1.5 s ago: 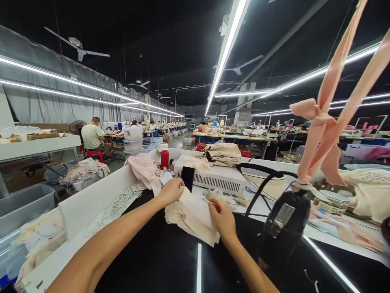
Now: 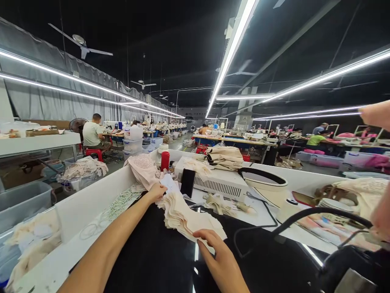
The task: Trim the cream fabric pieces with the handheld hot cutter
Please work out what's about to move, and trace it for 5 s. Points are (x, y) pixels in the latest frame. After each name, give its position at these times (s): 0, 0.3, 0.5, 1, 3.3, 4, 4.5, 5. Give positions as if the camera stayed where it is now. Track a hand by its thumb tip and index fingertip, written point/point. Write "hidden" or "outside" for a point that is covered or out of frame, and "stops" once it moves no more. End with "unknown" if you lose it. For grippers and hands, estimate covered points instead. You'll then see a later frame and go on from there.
stack of cream fabric pieces: (189, 221) (189, 221) (189, 221) (189, 221) (189, 221) (208, 232) (200, 231) (185, 232)
white paper slip: (169, 184) (171, 185) (171, 172) (202, 219) (191, 215) (206, 223) stops
left hand: (172, 187)/(169, 185) (172, 181)/(169, 180) (171, 170)/(169, 169) (203, 207)/(201, 205) unknown
right hand: (199, 239)/(192, 236) (206, 238)/(198, 234) (210, 231)/(203, 225) (223, 228)/(213, 218) (196, 235)/(188, 223) (190, 234)/(188, 223) (188, 222)/(188, 217) (187, 225)/(188, 223)

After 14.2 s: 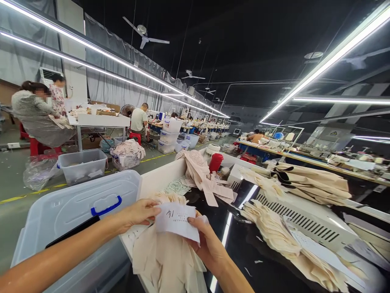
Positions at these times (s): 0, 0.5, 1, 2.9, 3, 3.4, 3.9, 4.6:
white paper slip marked 14: (178, 221) (177, 221) (181, 223) (187, 192) (187, 193) (191, 193) stops
large stack of cream fabric pieces: (168, 254) (168, 254) (168, 254) (171, 233) (171, 234) (166, 236) (153, 230) (153, 230)
left hand: (167, 210)/(162, 208) (162, 205)/(161, 207) (165, 206)/(161, 210) (165, 226)/(157, 213) (165, 225)/(157, 213) (162, 214)/(153, 211) (165, 203)/(160, 195) (165, 211)/(168, 208)
right hand: (187, 217)/(186, 212) (188, 221)/(192, 222) (192, 223)/(197, 227) (193, 188)/(196, 185) (194, 189)/(197, 186) (181, 244)/(178, 230) (156, 240)/(149, 227) (172, 216)/(175, 219)

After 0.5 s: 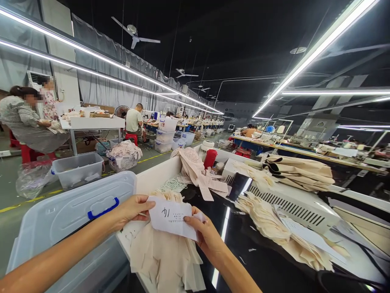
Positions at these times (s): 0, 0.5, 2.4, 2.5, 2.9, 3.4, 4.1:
white paper slip marked 14: (173, 217) (177, 219) (183, 189) stops
large stack of cream fabric pieces: (165, 252) (165, 252) (169, 231) (169, 231) (164, 233) (151, 228) (151, 228)
left hand: (159, 204)/(158, 206) (161, 204)/(158, 208) (163, 223)/(155, 212) (162, 223)/(155, 212) (160, 212)/(151, 210) (162, 202)/(157, 194) (162, 209)/(165, 206)
right hand: (184, 217)/(188, 218) (187, 218)/(193, 222) (190, 185)/(192, 182) (190, 186)/(193, 183) (179, 240)/(176, 227) (154, 238)/(147, 226) (169, 213)/(172, 216)

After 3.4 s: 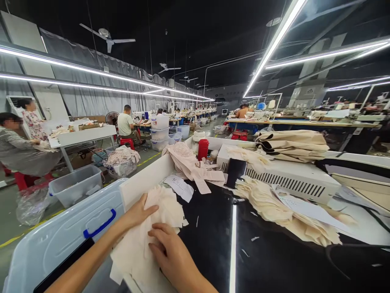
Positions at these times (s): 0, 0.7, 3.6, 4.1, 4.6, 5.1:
cream fabric piece: hidden hidden (216, 246) (184, 245) (197, 277) outside
cream fabric piece: hidden hidden (261, 175) (243, 281) outside outside
left hand: (158, 205)/(154, 197) (157, 213)/(160, 209) (227, 238)/(210, 242) (187, 218)/(185, 231) (201, 239)/(195, 254) (217, 273)/outside
right hand: (153, 246)/(145, 235) (166, 216)/(169, 218) (264, 150)/(259, 153) (243, 226)/(233, 226) outside/(288, 289) outside

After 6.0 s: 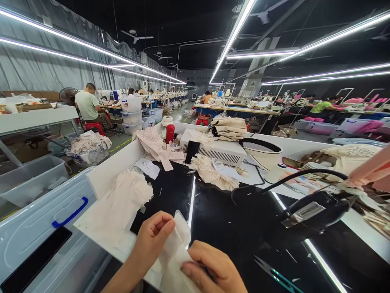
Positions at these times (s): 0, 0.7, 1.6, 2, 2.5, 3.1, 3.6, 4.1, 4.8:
cream fabric piece: (174, 254) (179, 266) (176, 267) (175, 229) (182, 198) (170, 195) (163, 193) (165, 194) (176, 203)
cream fabric piece: (182, 262) (188, 259) (185, 260) (187, 218) (196, 183) (176, 188) (166, 193) (168, 194) (179, 200)
left hand: (176, 220)/(174, 231) (185, 228)/(186, 246) (187, 235)/(186, 243) (185, 203)/(183, 207) (184, 174)/(183, 173) (168, 169)/(167, 169) (160, 165)/(167, 165) (163, 169)/(172, 168) (175, 175)/(171, 175)
right hand: (180, 263)/(179, 274) (189, 236)/(188, 240) (186, 234)/(185, 236) (197, 213)/(197, 213) (214, 170)/(217, 163) (194, 172)/(195, 168) (200, 191)/(194, 195) (192, 200)/(185, 205) (194, 194)/(186, 194)

